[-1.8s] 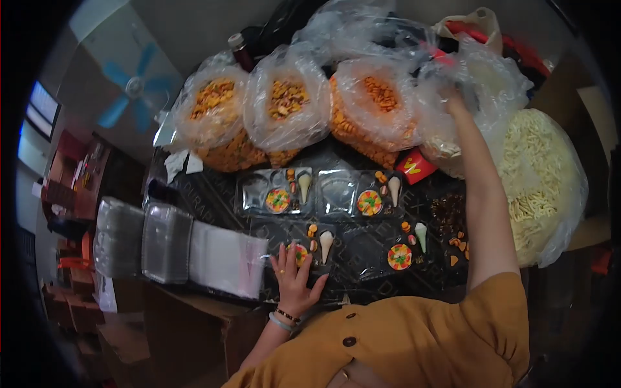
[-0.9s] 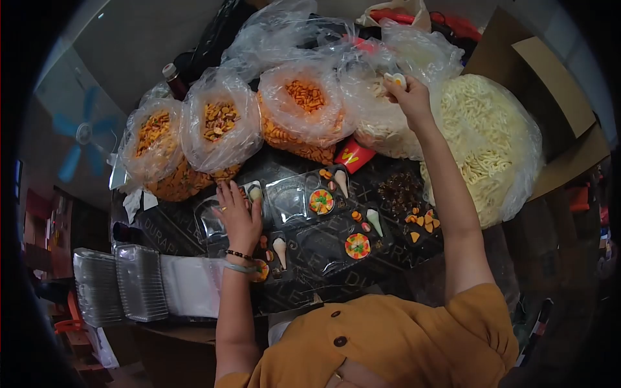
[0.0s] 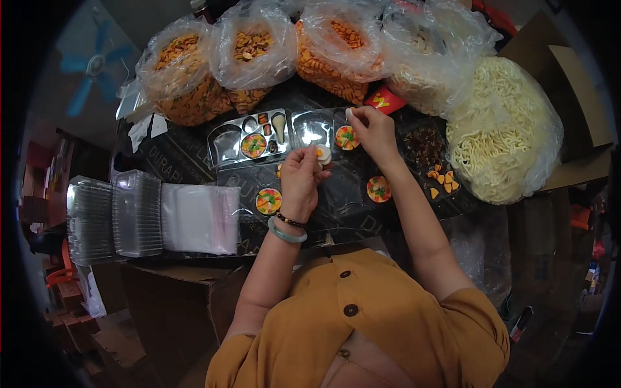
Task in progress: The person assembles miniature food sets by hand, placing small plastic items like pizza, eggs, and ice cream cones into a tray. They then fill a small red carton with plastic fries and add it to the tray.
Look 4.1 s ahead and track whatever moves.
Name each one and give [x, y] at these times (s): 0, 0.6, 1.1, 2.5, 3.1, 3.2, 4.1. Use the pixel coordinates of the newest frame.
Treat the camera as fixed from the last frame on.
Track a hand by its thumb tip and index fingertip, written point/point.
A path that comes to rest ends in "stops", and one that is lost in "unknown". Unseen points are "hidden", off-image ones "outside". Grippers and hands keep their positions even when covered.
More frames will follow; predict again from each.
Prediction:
miniature plastic egg: [322, 153] [324, 158] [340, 207] [370, 164] stops
miniature plastic egg: [322, 155] [324, 162] [340, 210] [249, 126] stops
miniature plastic egg: [319, 155] [322, 161] [329, 205] hidden hidden hidden [267, 176]
left hand: [312, 147]/[315, 150] [316, 155]/[316, 153] [333, 204]/[338, 195] [240, 130]/[247, 127] [259, 176]/[261, 170] [260, 179]/[264, 173] [275, 193]/[270, 177]
right hand: [349, 118]/[351, 112] [330, 153]/[322, 148] [352, 207]/[353, 203] [393, 177]/[394, 175] [394, 185]/[394, 182] [393, 187]/[394, 185] [362, 193]/[377, 165]

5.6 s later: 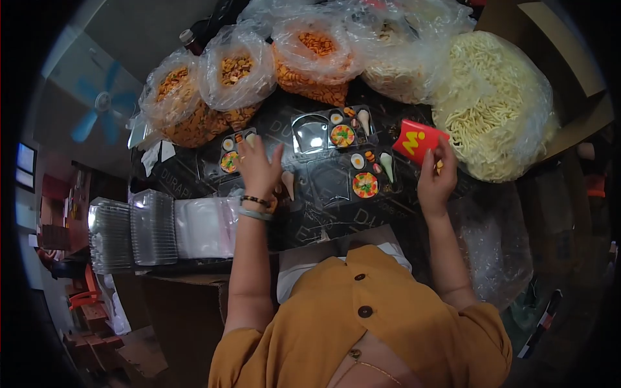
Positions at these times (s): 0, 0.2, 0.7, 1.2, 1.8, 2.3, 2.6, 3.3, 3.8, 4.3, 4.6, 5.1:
red fries carton with yellow W: [418, 142] [378, 178] [358, 168] [363, 167] [339, 159] [345, 159] [347, 161] [338, 156] [363, 156] [408, 158] [431, 153] [453, 128]
red fries carton with yellow W: [420, 142] [378, 178] [357, 168] [363, 167] [342, 159] [349, 159] [351, 162] [378, 115] [380, 123] stops
bunch of pale yellow plastic fries: hidden hidden hidden hidden hidden hidden hidden hidden hidden hidden [478, 126] [458, 132]
left hand: [287, 150]/[264, 138] [280, 153]/[258, 143] [360, 192]/[352, 139] [363, 185]/[358, 147] [346, 175]/[332, 138] [350, 174]/[341, 140] [349, 178]/[342, 141] [353, 176]/[328, 134] [364, 166]/[358, 144] [400, 160]/[398, 144] [427, 150]/[423, 138] [452, 127]/[445, 117]
right hand: [422, 153]/[431, 138] [387, 186]/[390, 173] [364, 170]/[369, 153] [360, 174]/[359, 174] [346, 165]/[348, 161] [346, 164]/[343, 170] [350, 165]/[346, 172] [384, 119]/[388, 112] [369, 169]/[371, 169] [461, 144]/[466, 141] [476, 128]/[478, 126] [465, 129]/[465, 132]

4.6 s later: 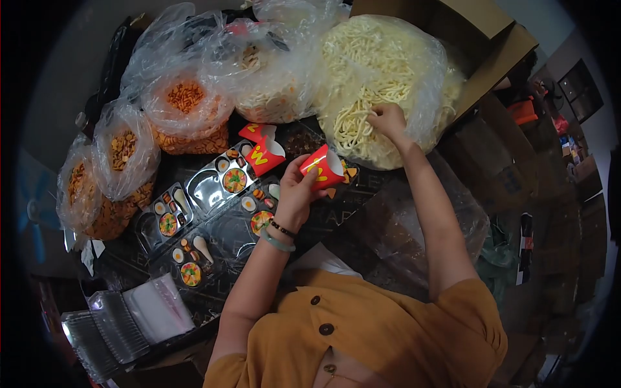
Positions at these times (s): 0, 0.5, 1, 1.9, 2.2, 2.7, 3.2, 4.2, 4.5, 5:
red fries carton with yellow W: [322, 168] [340, 131] [338, 141] [321, 146] [321, 146] [321, 147] [325, 149] [296, 170] [263, 193] [208, 246]
bunch of pale yellow plastic fries: [371, 115] [349, 132] [343, 133] [326, 140] [327, 141] [326, 140] [334, 136] [300, 161] [276, 187] [212, 237]
left hand: [316, 167]/[311, 156] [339, 131]/[330, 122] [333, 135]/[328, 129] [313, 134]/[311, 133] [317, 134]/[311, 135] [325, 136]/[312, 136] [323, 135]/[320, 135] [284, 162]/[286, 154] [267, 187]/[256, 180] [200, 247]/[199, 239]
right hand: [368, 119]/[370, 115] [355, 126]/[357, 128] [346, 132]/[352, 130] [361, 151]/[360, 146] [357, 142]/[356, 139] [351, 143]/[348, 138] [339, 134]/[335, 123] [343, 132]/[348, 113] [283, 188]/[280, 182] [213, 245]/[213, 241]

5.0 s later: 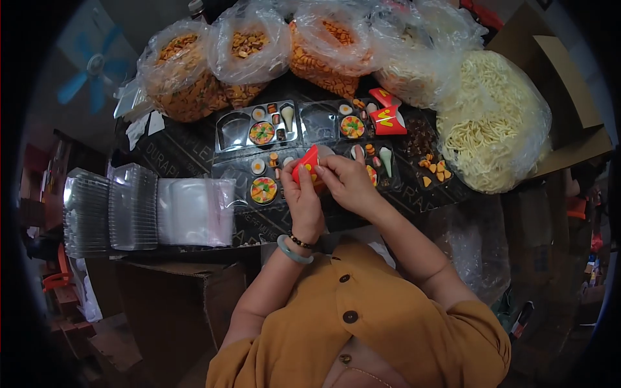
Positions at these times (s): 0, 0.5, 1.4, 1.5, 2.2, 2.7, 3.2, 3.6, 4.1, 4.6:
red fries carton with yellow W: [310, 169] [317, 123] stops
red fries carton with yellow W: [387, 121] [387, 121] [384, 122] [386, 124] [424, 143] [445, 156] [454, 145] [452, 145] [446, 147] [457, 142]
bunch of pale yellow plastic fries: [321, 163] [321, 141] [322, 111] stops
bunch of pale yellow plastic fries: hidden hidden hidden hidden hidden [469, 142] [463, 147] [462, 146] [458, 148] [466, 143]
left hand: [305, 165]/[303, 159] [314, 128]/[303, 115] [369, 133]/[360, 102] [388, 134]/[378, 109] unknown
right hand: [322, 169]/[321, 166] [322, 115]/[323, 115] [393, 129]/[400, 116] [394, 135]/[397, 125] [466, 165]/[475, 157] [463, 142]/[475, 139] [470, 139]/[471, 138] [464, 148]/[465, 146] [463, 150]/[463, 144] [461, 146]/[456, 143]

